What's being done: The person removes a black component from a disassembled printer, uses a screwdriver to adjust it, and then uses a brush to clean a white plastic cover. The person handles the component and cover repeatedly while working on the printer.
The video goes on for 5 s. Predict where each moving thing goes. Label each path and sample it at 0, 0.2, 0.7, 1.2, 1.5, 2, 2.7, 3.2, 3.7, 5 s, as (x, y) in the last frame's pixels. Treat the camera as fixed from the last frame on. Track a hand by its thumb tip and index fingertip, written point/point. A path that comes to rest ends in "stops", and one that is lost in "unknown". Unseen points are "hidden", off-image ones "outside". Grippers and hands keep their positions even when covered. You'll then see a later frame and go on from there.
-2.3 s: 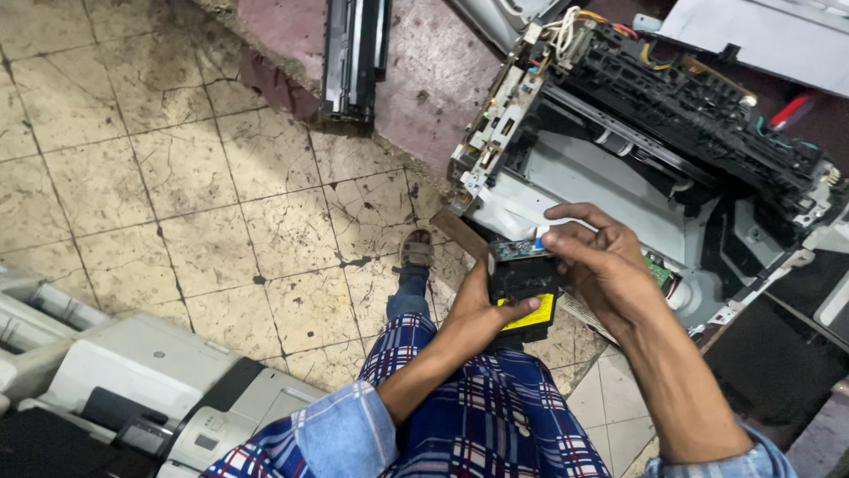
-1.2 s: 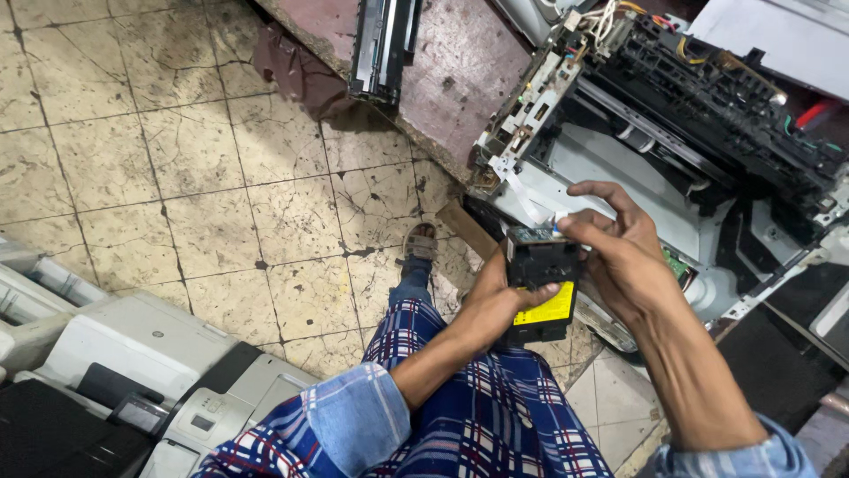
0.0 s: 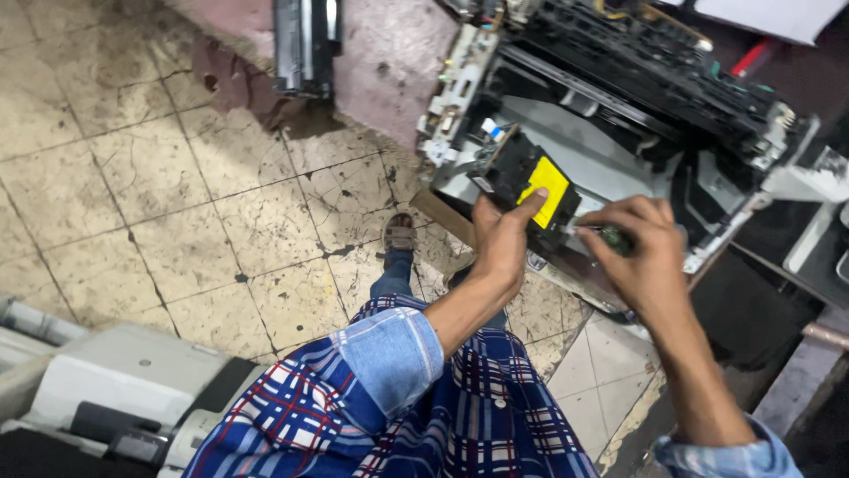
black laser scanner unit with yellow label: (528, 186) (537, 183) (542, 183) (543, 184) (541, 183) (532, 188) (523, 191) (530, 188) (527, 195) (565, 196)
left hand: (545, 195)/(533, 177) (545, 197)/(519, 176) (548, 192)/(523, 171) (550, 194)/(526, 173) (549, 189)/(524, 166) (544, 188)/(516, 170) (542, 187)/(504, 168) (548, 188)/(503, 172) (549, 193)/(502, 177) (522, 262)/(535, 213)
right hand: (585, 235)/(587, 216) (573, 236)/(580, 217) (579, 230)/(582, 215) (576, 227)/(581, 210) (576, 229)/(582, 213) (570, 234)/(581, 221) (569, 245)/(570, 226) (569, 242)/(573, 227) (568, 236)/(574, 217) (578, 266)/(605, 181)

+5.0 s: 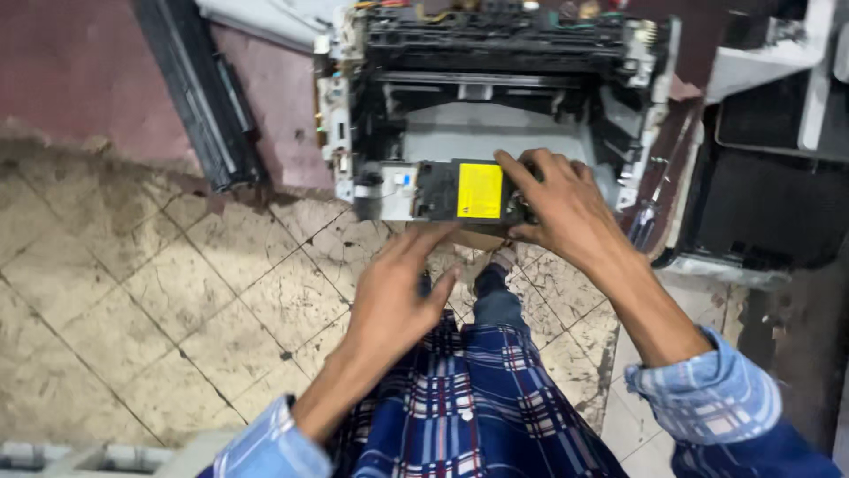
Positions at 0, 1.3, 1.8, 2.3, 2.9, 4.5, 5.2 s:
black laser scanner unit with yellow label: (471, 191) (487, 202) (491, 194) (466, 174) stops
long screwdriver with dark blue handle: (655, 194) (655, 194) (655, 194) (655, 194) (659, 197) hidden (705, 311)
left hand: (458, 265)/(452, 217) (470, 228)/(515, 171) (468, 233)/(518, 168) (522, 258)/(534, 233) (517, 248)/(526, 238) unknown
right hand: (529, 243)/(516, 158) (589, 248)/(573, 251) (502, 249)/(507, 235) (632, 240)/(640, 230) (637, 239)/(678, 184) unknown

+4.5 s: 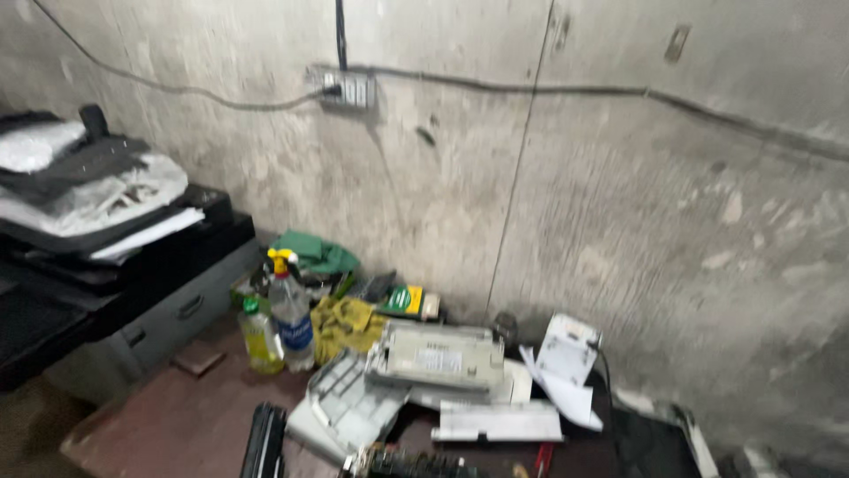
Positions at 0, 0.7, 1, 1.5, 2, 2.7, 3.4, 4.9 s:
right hand: (595, 316)/(574, 328) outside outside outside outside outside outside outside

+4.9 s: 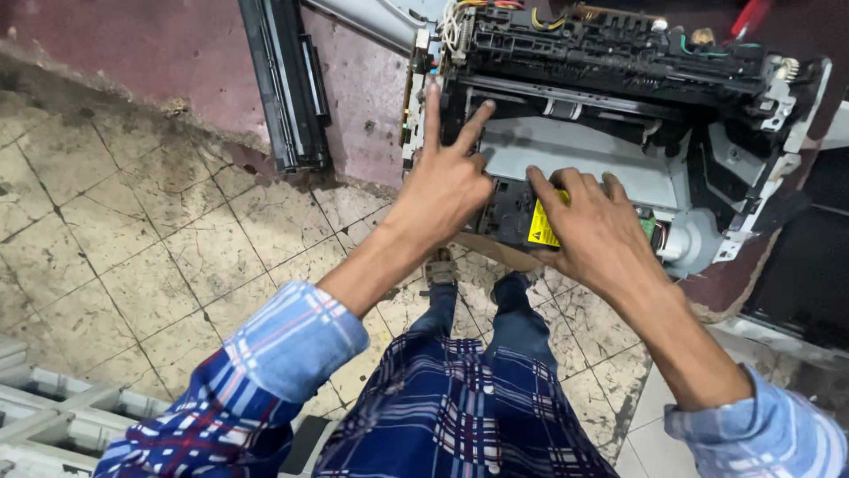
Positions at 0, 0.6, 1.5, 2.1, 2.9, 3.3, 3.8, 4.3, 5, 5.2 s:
black laser scanner unit with yellow label: (533, 216) (534, 213) (535, 206) (538, 220) (525, 214) (573, 265) (691, 367) (690, 324) (733, 384) (736, 421)
left hand: (461, 191)/(460, 193) (454, 194)/(454, 195) (439, 182)/(461, 158) (518, 236)/(492, 169) (510, 233)/(491, 170) (531, 280)/(521, 215) (620, 373)/(630, 290) (543, 325)/(538, 274) (557, 372)/(558, 332) (569, 389)/(571, 349)
right hand: (548, 267)/(539, 177) (544, 263)/(539, 177) (535, 267)/(548, 170) (570, 256)/(576, 196) (584, 257)/(615, 220) (677, 315)/(702, 262) (679, 377)/(706, 339) (708, 352)/(714, 338) (757, 407)/(770, 375) (770, 447)/(766, 408)

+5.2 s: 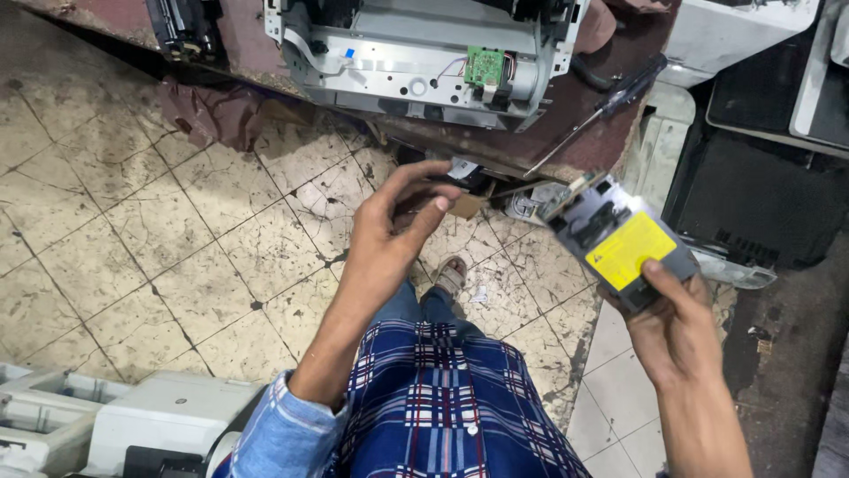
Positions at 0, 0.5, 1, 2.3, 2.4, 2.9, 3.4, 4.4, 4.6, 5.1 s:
black laser scanner unit with yellow label: (621, 244) (618, 274) (599, 279) (588, 272) (569, 271) (532, 256) (533, 260) (540, 275) (535, 275) (547, 287)
left hand: (445, 203)/(446, 169) (498, 236)/(509, 198) (495, 254)/(506, 223) (504, 283)/(498, 214) (521, 289)/(493, 200) (532, 274)/(489, 194) (545, 282)/(495, 198) (552, 309)/(493, 216) (557, 310)/(503, 221) (571, 326)/(511, 218)
right hand: (650, 263)/(650, 235) (664, 290)/(654, 265) (708, 288)/(655, 261) (676, 283)/(624, 275) (657, 285)/(608, 271) (567, 317)/(574, 271) (568, 331)/(576, 271) (567, 334)/(585, 271) (561, 332)/(571, 288) (573, 323)/(609, 284)

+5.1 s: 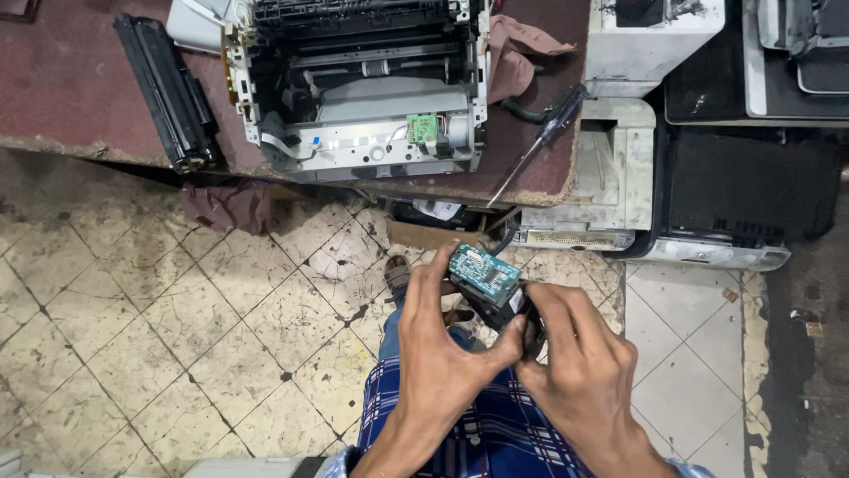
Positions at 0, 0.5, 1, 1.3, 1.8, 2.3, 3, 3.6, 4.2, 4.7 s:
black laser scanner unit with yellow label: (495, 295) (456, 322) (461, 322) (471, 322) (454, 311) (368, 248) (344, 143) (369, 125) (375, 125) (380, 120)
left hand: (521, 324)/(452, 243) (401, 281)/(459, 249) (390, 278)/(476, 236) (408, 294)/(488, 250) (383, 284)/(444, 233) (325, 260)/(365, 221) (354, 152)/(340, 137) (378, 130)/(362, 120) (384, 129)/(368, 122) (386, 126)/(372, 120)
right hand: (530, 323)/(542, 281) (500, 369)/(514, 294) (519, 342)/(515, 299) (527, 338)/(524, 302) (473, 366)/(494, 275) (378, 315)/(390, 205) (408, 156)/(398, 137) (412, 143)/(405, 128) (404, 143)/(403, 131) (402, 140)/(405, 127)

